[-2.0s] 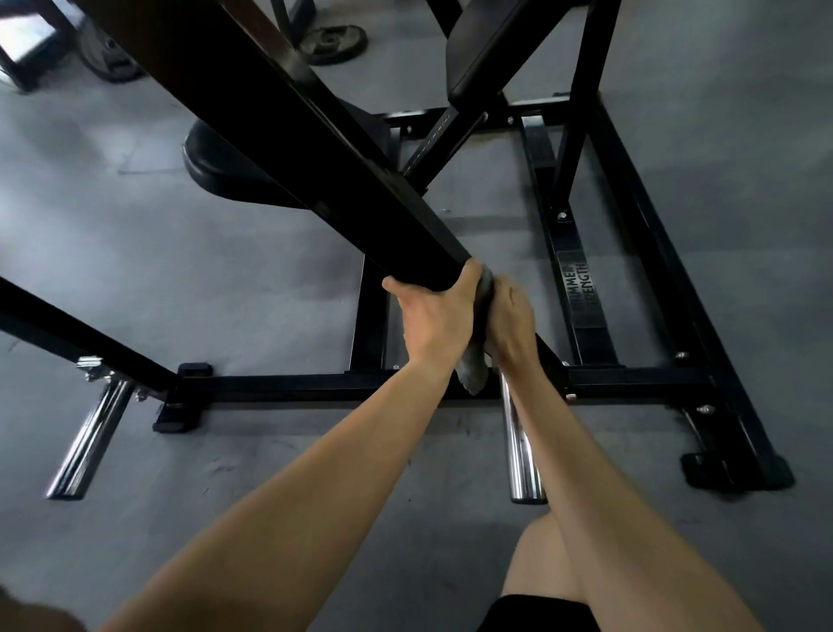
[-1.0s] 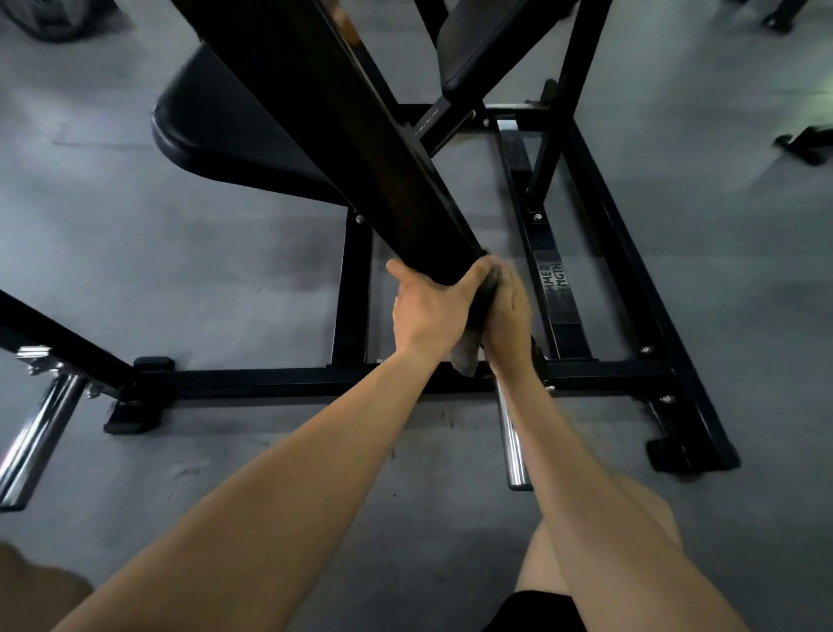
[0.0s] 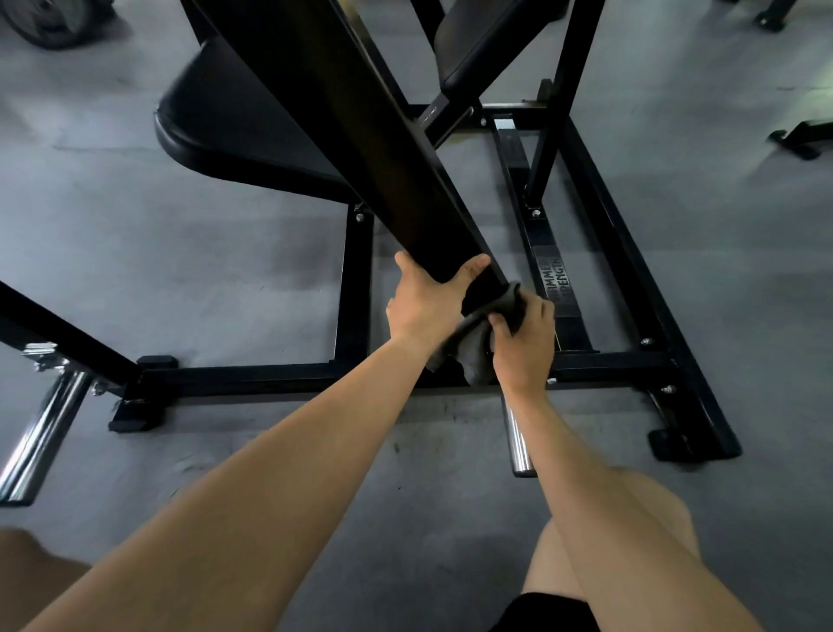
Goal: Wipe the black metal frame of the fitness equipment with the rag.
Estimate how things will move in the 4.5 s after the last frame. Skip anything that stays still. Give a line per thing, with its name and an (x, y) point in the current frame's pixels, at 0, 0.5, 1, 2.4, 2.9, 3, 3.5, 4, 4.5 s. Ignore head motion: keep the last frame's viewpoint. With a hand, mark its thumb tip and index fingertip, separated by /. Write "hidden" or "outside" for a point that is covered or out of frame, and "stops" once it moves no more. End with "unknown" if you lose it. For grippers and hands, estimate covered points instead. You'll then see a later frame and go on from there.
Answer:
gray cleaning rag: (480, 332) (511, 341) (521, 351) (530, 369) (540, 354) (536, 338) (524, 351) (541, 346) (538, 326)
left hand: (490, 251)/(433, 267) (504, 278)/(451, 308) (518, 286)/(464, 315) (516, 299)/(484, 317) (520, 304)/(495, 316) (517, 302)/(491, 315) (519, 298)/(481, 310) (519, 300)/(477, 316) (517, 297)/(475, 315)
right hand: (494, 311)/(511, 289) (539, 331)/(527, 314) (543, 342)/(532, 328) (536, 363)/(525, 355) (547, 325)/(527, 330) (541, 309)/(517, 322) (528, 316)/(514, 334) (538, 322)/(520, 335) (540, 329)/(520, 337)

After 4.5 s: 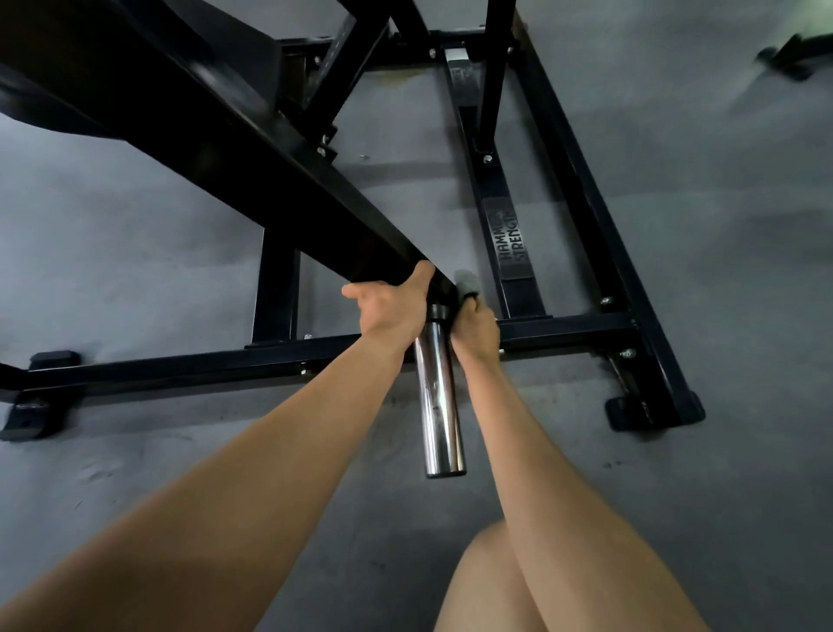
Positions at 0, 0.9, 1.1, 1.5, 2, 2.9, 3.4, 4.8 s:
gray cleaning rag: (467, 295) (309, 357) (266, 360) (257, 347) (224, 386) (350, 348) (354, 345) (380, 342)
left hand: (422, 264)/(376, 289) (312, 276)/(330, 317) (249, 280)/(284, 314) (241, 347)/(235, 322) (228, 342)/(217, 327) (273, 377)/(284, 339) (280, 369)/(289, 338) (289, 379)/(295, 335)
right hand: (468, 298)/(448, 308) (304, 306)/(306, 307) (258, 302)/(272, 302) (259, 344)/(275, 313) (233, 391)/(241, 351) (315, 359)/(335, 329) (315, 338)/(327, 341) (344, 346)/(352, 339)

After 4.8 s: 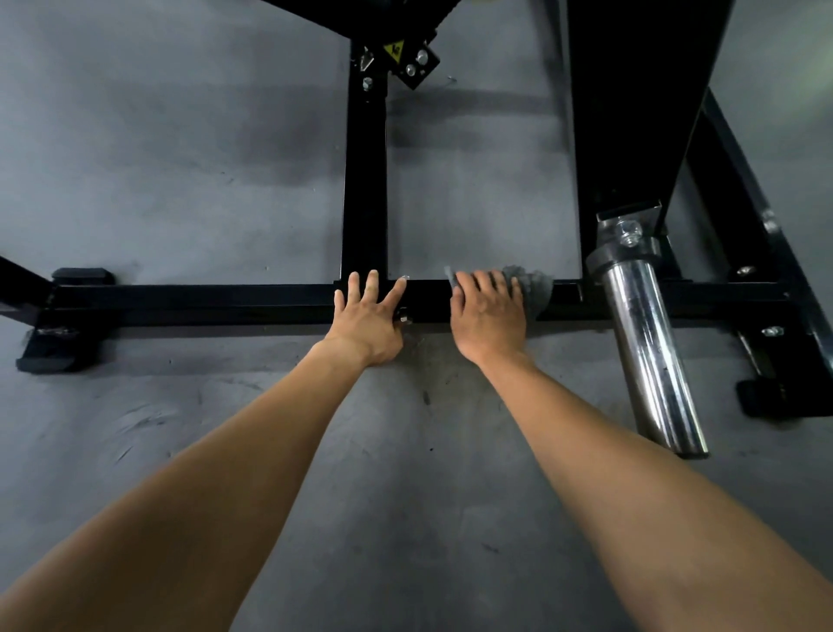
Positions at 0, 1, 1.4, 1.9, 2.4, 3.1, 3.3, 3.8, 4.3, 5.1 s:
gray cleaning rag: (505, 291) (529, 297) (510, 298) (461, 300) (443, 298) (363, 299) (359, 300) (331, 300) (236, 306) (178, 299)
left hand: (394, 324)/(400, 273) (379, 324)/(399, 274) (382, 324)/(400, 273) (383, 319)/(398, 277) (357, 330)/(361, 282) (313, 326)/(311, 290) (297, 330)/(301, 288) (270, 322)/(275, 285) (174, 322)/(180, 305) (81, 333)/(85, 314)
right hand: (462, 291)/(464, 285) (477, 296)/(515, 284) (462, 295)/(490, 283) (455, 310)/(466, 278) (454, 303)/(463, 277) (357, 319)/(348, 281) (371, 319)/(365, 285) (323, 316)/(323, 282) (227, 298)/(244, 288) (147, 278)/(182, 286)

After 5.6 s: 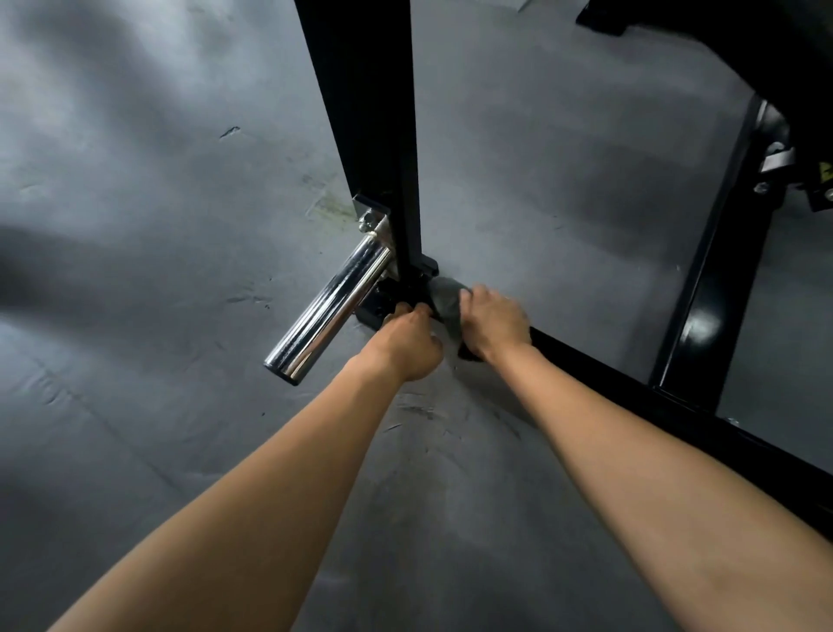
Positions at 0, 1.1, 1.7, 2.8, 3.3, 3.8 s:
gray cleaning rag: (458, 309) (462, 311) (484, 328) (584, 371) (666, 417) (666, 415)
left hand: (427, 342)/(425, 316) (427, 341)/(421, 318) (436, 349)/(429, 327) (563, 376)/(551, 361) (594, 390)/(586, 368) (589, 388)/(584, 363)
right hand: (467, 289)/(479, 303) (470, 341)/(459, 314) (479, 351)/(475, 346) (575, 387)/(554, 372) (645, 437)/(626, 428) (642, 426)/(629, 425)

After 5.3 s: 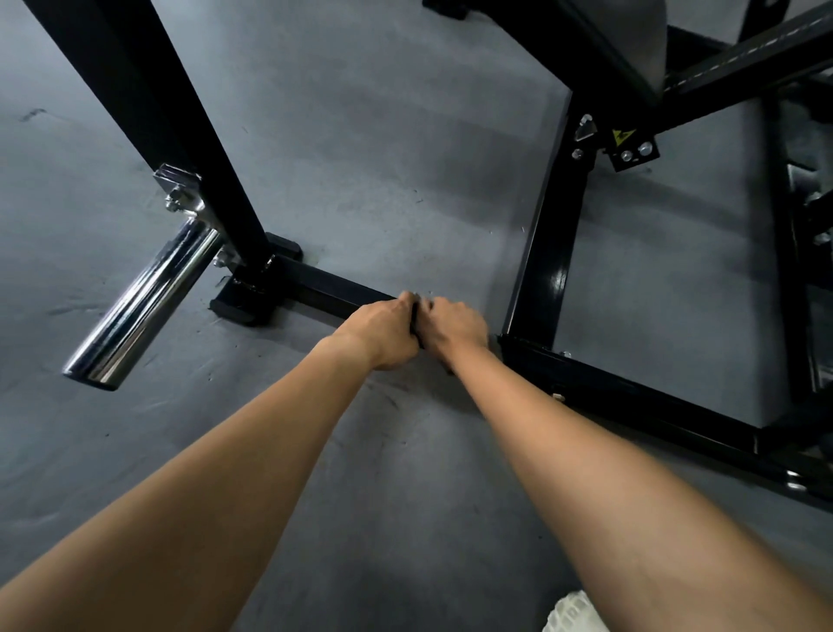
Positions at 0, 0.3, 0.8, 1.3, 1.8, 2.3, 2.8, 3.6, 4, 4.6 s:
gray cleaning rag: (429, 326) (438, 330) (546, 320) (532, 288) (529, 280) (532, 295) (548, 304) (550, 252) (551, 243) (546, 231)
left hand: (407, 335)/(407, 315) (411, 323)/(408, 307) (445, 343)/(442, 326) (480, 336)/(491, 324) (490, 333)/(489, 330) (496, 328)/(484, 328) (518, 324)/(503, 317) (533, 300)/(516, 281) (533, 297)/(519, 276) (537, 296)/(521, 271)
right hand: (424, 299)/(433, 318) (426, 317)/(438, 320) (558, 324)/(540, 306) (504, 295)/(501, 300) (512, 291)/(501, 290) (509, 306)/(505, 283) (537, 335)/(535, 303) (542, 261)/(538, 245) (524, 272)/(522, 270) (534, 236)/(528, 224)

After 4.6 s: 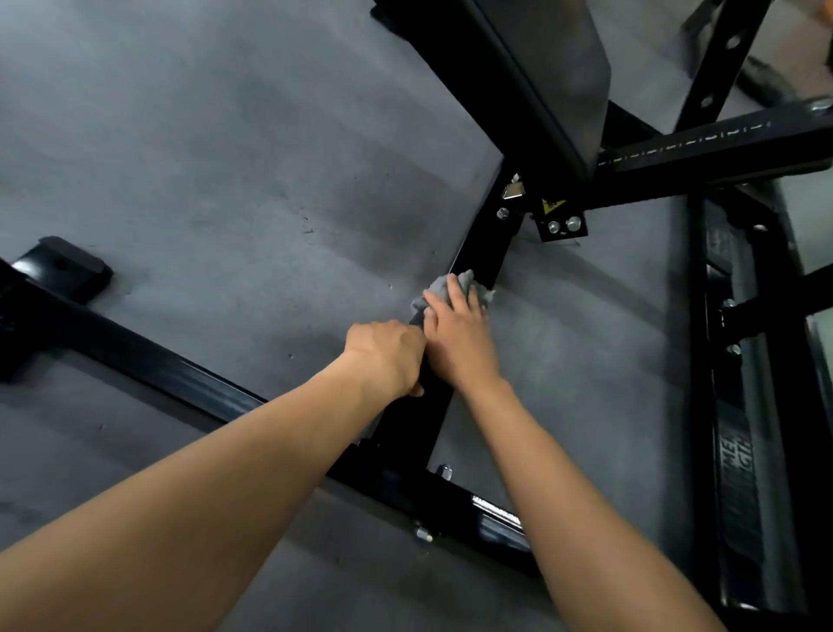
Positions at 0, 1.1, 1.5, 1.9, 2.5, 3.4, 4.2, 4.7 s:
gray cleaning rag: (450, 298) (475, 276) (462, 263) (460, 260) (460, 257) (448, 342) (416, 405) (354, 392)
left hand: (420, 387)/(409, 347) (422, 391)/(405, 360) (422, 388)/(406, 356) (422, 389)/(404, 357) (422, 387)/(403, 355) (398, 378)/(395, 368) (319, 423)/(340, 387) (268, 355)/(283, 331)
right hand: (434, 304)/(432, 285) (460, 297)/(479, 270) (451, 274)/(457, 254) (441, 271)/(443, 272) (445, 264)/(456, 244) (430, 367)/(457, 332) (381, 437)/(398, 384) (348, 408)/(325, 373)

